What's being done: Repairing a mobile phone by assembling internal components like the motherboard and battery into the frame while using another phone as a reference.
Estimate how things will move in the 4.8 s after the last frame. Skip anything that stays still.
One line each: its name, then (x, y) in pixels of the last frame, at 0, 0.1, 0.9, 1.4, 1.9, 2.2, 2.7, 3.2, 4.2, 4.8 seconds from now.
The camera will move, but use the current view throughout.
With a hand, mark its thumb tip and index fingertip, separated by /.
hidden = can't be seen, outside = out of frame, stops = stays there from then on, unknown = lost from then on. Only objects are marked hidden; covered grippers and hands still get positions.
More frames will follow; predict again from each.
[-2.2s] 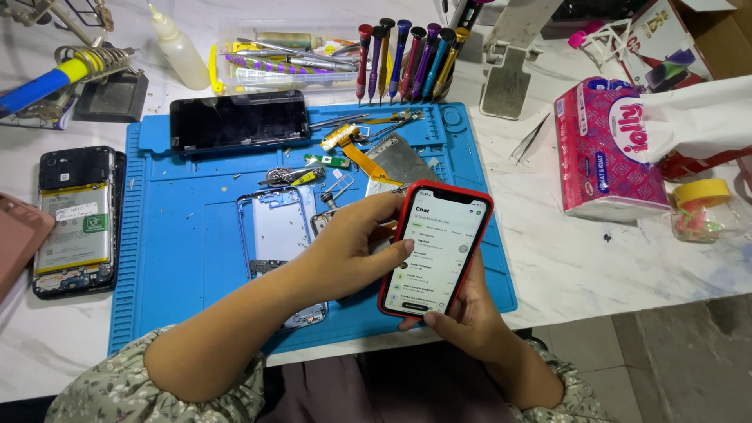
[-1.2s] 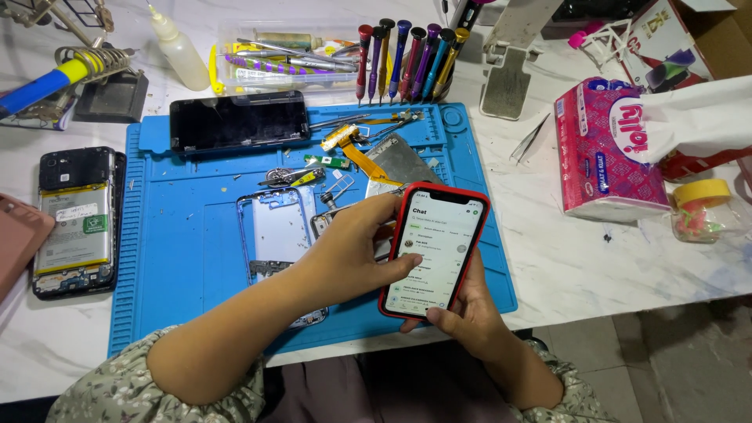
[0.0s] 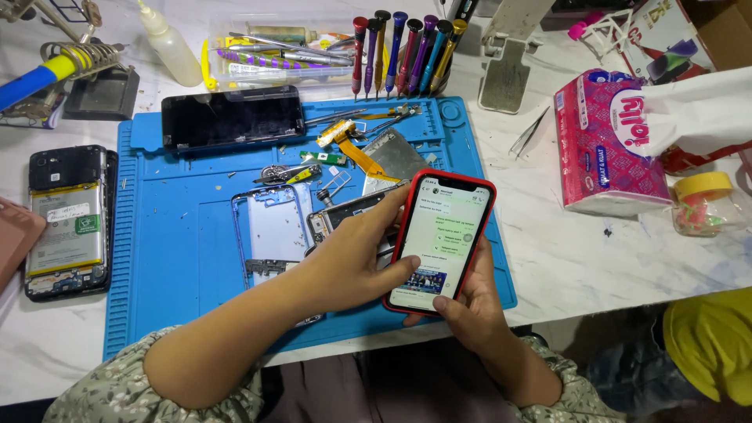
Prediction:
left hand: (419, 264)/(424, 187) (413, 257)/(424, 187) (422, 275)/(427, 189) (414, 268)/(425, 185) (419, 278)/(426, 191) (422, 272)/(426, 193) (404, 270)/(434, 196) (404, 271)/(432, 194) (407, 267)/(430, 196) (411, 270)/(430, 197)
right hand: (437, 299)/(468, 224) (437, 298)/(465, 226) (441, 283)/(462, 224) (445, 278)/(463, 221) (439, 283)/(464, 223) (444, 276)/(464, 225) (451, 283)/(471, 228) stops

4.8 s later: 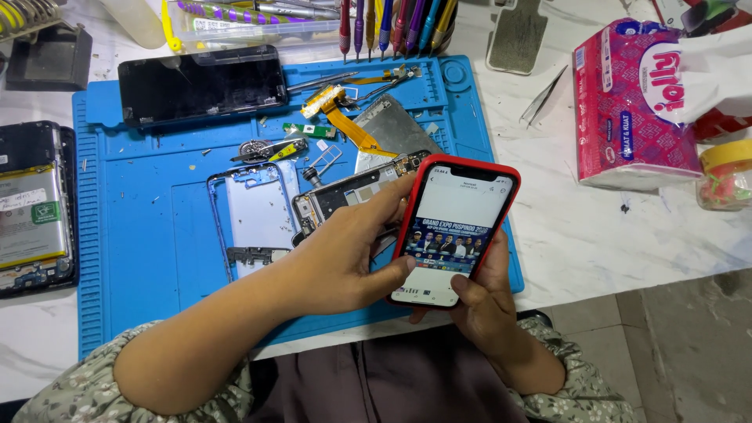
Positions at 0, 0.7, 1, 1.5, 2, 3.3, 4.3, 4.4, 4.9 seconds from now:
smartphone in red case: (454, 231) (453, 232) (452, 232) (452, 232) (454, 233) (452, 233) (435, 246) (438, 244) (447, 240)
left hand: (412, 263)/(433, 177) (413, 262)/(431, 180) (415, 263)/(431, 178) (402, 261)/(433, 178) (402, 261)/(433, 178) (404, 262)/(431, 175) (396, 206)/(375, 235) (405, 220)/(395, 226) (415, 260)/(427, 199)
right hand: (454, 276)/(475, 214) (453, 277)/(474, 214) (452, 277)/(474, 214) (451, 276)/(472, 214) (452, 276)/(472, 214) (432, 284)/(470, 216) (427, 297)/(454, 231) (430, 297)/(457, 227) (436, 292)/(466, 222)

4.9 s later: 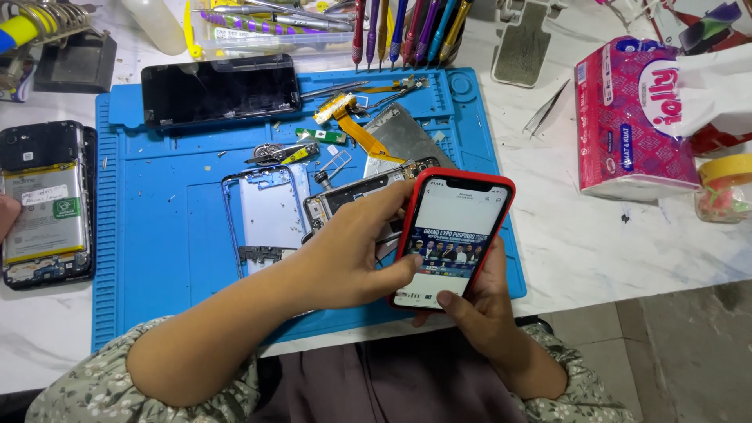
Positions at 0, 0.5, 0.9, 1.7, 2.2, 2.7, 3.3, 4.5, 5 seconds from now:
left hand: (423, 259)/(435, 201) (408, 207)/(385, 231) (407, 208)/(390, 230) (418, 223)/(432, 192) (426, 257)/(435, 171) (423, 278)/(438, 176) stops
right hand: (441, 292)/(470, 226) (429, 301)/(457, 237) (431, 302)/(457, 236) (420, 303)/(465, 220) (420, 307)/(466, 222) (452, 293)/(476, 217) (461, 282)/(471, 218) (443, 294)/(469, 224) (436, 293)/(468, 225)

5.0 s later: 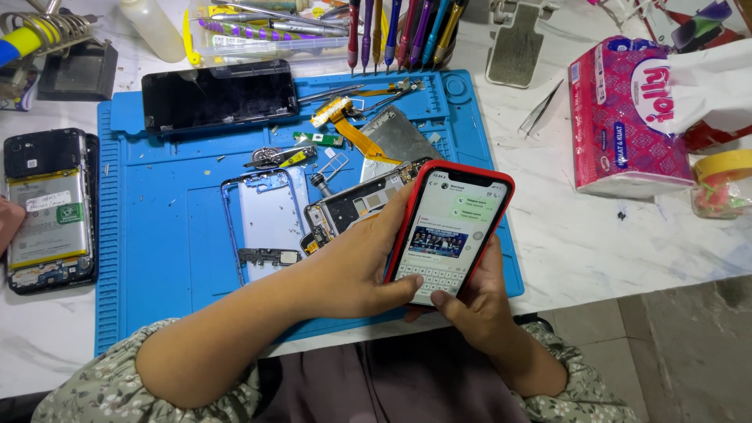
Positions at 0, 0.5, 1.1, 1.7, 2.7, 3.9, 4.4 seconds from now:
left hand: (421, 283)/(429, 181) (424, 284)/(427, 179) (422, 285)/(430, 178) (422, 289)/(429, 176) (426, 288)/(425, 171) (419, 288)/(434, 175) (404, 311)/(431, 181)

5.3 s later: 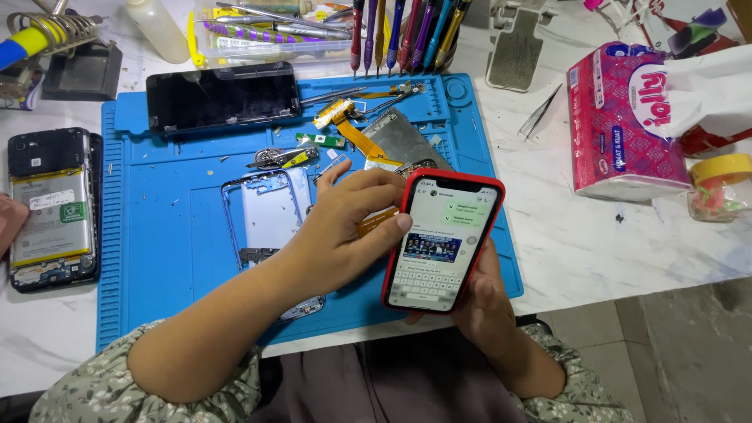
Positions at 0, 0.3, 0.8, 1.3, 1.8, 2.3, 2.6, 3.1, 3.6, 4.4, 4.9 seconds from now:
smartphone in red case: (443, 241) (437, 246) (440, 244) (494, 224) (553, 206) stops
phone frame with motherboard: (378, 216) (378, 216) (378, 216) (378, 216) (378, 216) (378, 216) (378, 216) (374, 216) (375, 209) (275, 98) (312, 120)
phone display panel: hidden hidden hidden (350, 260) (350, 260) (350, 260) (350, 260) (350, 260) (350, 260) (350, 260) (349, 242)
left hand: (406, 216)/(423, 207) (403, 208)/(401, 224) (392, 198)/(413, 211) (325, 131)/(349, 135) (310, 126)/(326, 120) (314, 132)/(322, 129) (304, 134)/(304, 138) (315, 177)/(314, 167) (327, 184)/(325, 179) (254, 88)/(277, 62) (276, 112)/(324, 85)
right hand: (480, 278)/(457, 227) (482, 290)/(456, 224) (482, 286)/(460, 221) (531, 258)/(517, 204) (667, 211)/(631, 188) (510, 264)/(572, 186) (440, 255)/(430, 207) (414, 246)/(367, 168) (419, 230)/(375, 169) (364, 236)/(344, 197) (356, 274)/(330, 225)

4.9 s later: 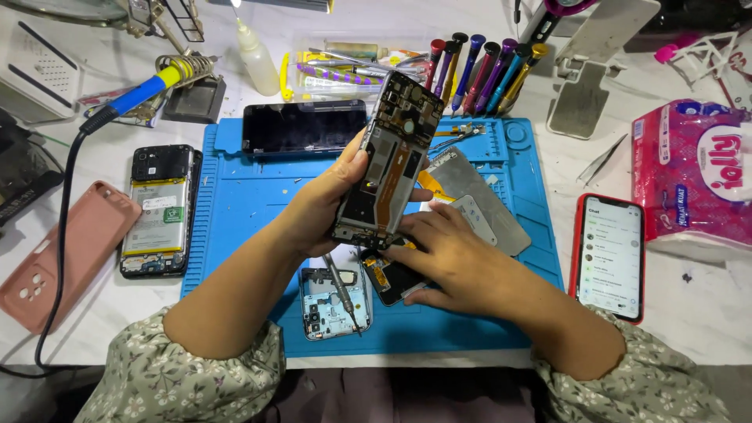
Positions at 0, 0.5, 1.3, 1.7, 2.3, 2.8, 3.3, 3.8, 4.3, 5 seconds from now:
phone frame with motherboard: (389, 161) (365, 137) (338, 144) (328, 138) (336, 143) (345, 146) (350, 152) (359, 169) (360, 189) (360, 185)
phone display panel: (402, 270) (404, 270) (418, 235) (467, 200) (403, 295) stops
silver phone battery with yellow edge: (472, 219) (472, 219) (472, 219) (472, 219) (472, 219) (448, 235) (463, 227) (455, 222) (441, 244) (444, 249)
left hand: (364, 155)/(401, 130) (318, 124)/(394, 120) (316, 141)/(352, 111) (289, 120)/(356, 109) (296, 122)/(362, 111) (305, 124)/(371, 115) (305, 125)/(378, 118) (355, 169)/(376, 128) (371, 154)/(369, 141) (375, 161)/(369, 146)
right hand: (405, 301)/(388, 252) (415, 264)/(398, 256) (419, 238)/(414, 245) (506, 186)/(508, 168) (435, 234)/(439, 208) (441, 259)/(454, 186) (455, 212)/(466, 189) (447, 246)/(450, 173) (430, 285)/(433, 188) (428, 307)/(429, 237)

